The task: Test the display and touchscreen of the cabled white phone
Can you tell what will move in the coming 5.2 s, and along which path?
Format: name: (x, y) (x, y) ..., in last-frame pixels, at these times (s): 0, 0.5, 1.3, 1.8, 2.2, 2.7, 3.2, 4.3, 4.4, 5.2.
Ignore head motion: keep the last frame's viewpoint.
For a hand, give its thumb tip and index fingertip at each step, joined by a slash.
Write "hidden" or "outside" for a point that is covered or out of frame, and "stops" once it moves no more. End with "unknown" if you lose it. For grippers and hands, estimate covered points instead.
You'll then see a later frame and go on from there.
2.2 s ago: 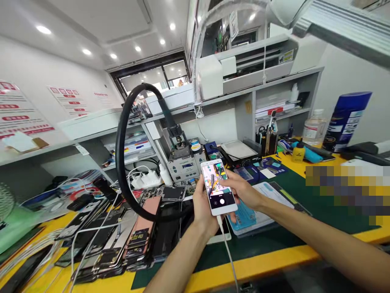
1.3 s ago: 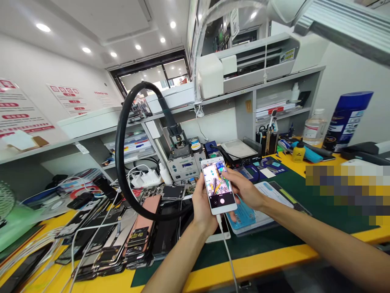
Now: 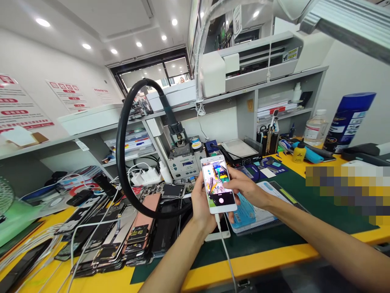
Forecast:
left hand: (207, 172)/(230, 171) (207, 171)/(228, 172) (208, 171)/(231, 172) (209, 172)/(231, 176) (213, 174)/(232, 178) (214, 174)/(228, 172) (215, 176)/(227, 173) (210, 177)/(224, 176) (210, 176)/(225, 174) (207, 176)/(223, 175)
right hand: (222, 184)/(214, 175) (222, 190)/(215, 177) (222, 183)/(217, 178) (218, 181)/(219, 182) (220, 175)/(228, 184) (223, 169)/(229, 184) (222, 169)/(222, 181) (225, 173)/(216, 173) (225, 174)/(216, 173) (222, 185)/(214, 170)

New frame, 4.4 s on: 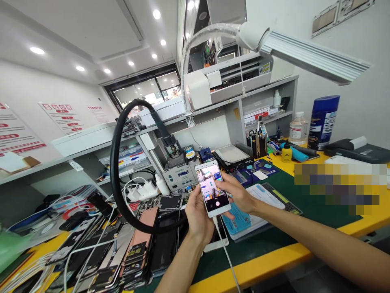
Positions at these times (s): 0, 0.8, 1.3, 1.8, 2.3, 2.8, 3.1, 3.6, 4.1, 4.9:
right hand: (215, 182)/(207, 181) (213, 193)/(206, 179) (213, 193)/(206, 179) (212, 193)/(205, 179) (211, 198)/(206, 182) (211, 193)/(205, 181) (212, 189)/(204, 182) (210, 185)/(203, 180) (210, 182)/(205, 182) (211, 180)/(210, 186)

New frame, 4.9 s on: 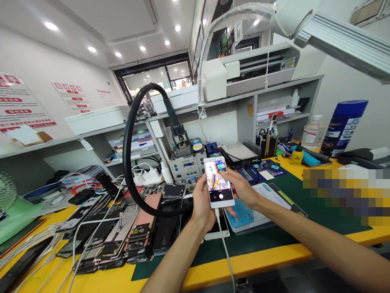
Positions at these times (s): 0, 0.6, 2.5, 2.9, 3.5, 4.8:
white smartphone with charging cable: (219, 182) (219, 182) (226, 187) (225, 186) (214, 180) (216, 181)
left hand: (209, 174)/(223, 171) (210, 174)/(223, 170) (215, 176)/(232, 177) (214, 175)/(231, 175) (201, 171)/(221, 171) (202, 172)/(222, 171)
right hand: (221, 172)/(218, 178) (222, 170)/(220, 179) (225, 168)/(222, 173) (228, 165)/(226, 171) (215, 190)/(212, 181) (219, 192)/(212, 179)

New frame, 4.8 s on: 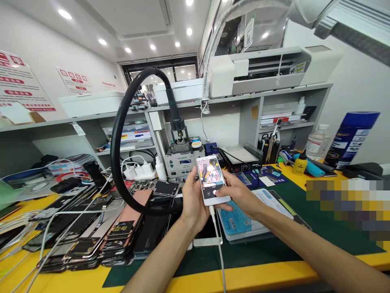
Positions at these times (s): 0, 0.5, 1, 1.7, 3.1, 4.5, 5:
left hand: (199, 168)/(220, 170) (200, 169)/(219, 167) (199, 170)/(222, 167) (203, 174)/(219, 169) (215, 197)/(220, 172) (202, 176)/(212, 172) (200, 177)/(211, 174)
right hand: (215, 192)/(209, 177) (216, 192)/(209, 175) (218, 193)/(210, 174) (218, 194)/(210, 174) (227, 187)/(212, 170) (216, 199)/(206, 178) (216, 199)/(205, 174)

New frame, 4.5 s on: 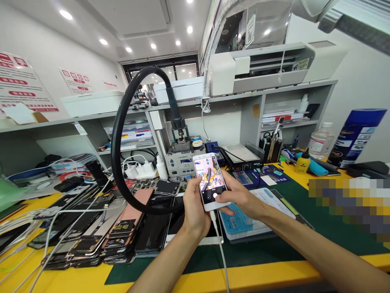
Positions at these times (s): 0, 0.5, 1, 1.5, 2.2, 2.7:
right hand: (216, 198)/(207, 177) (217, 198)/(205, 173) (217, 198)/(205, 173) (216, 198)/(205, 174) (214, 197)/(204, 173) (215, 180)/(207, 178)

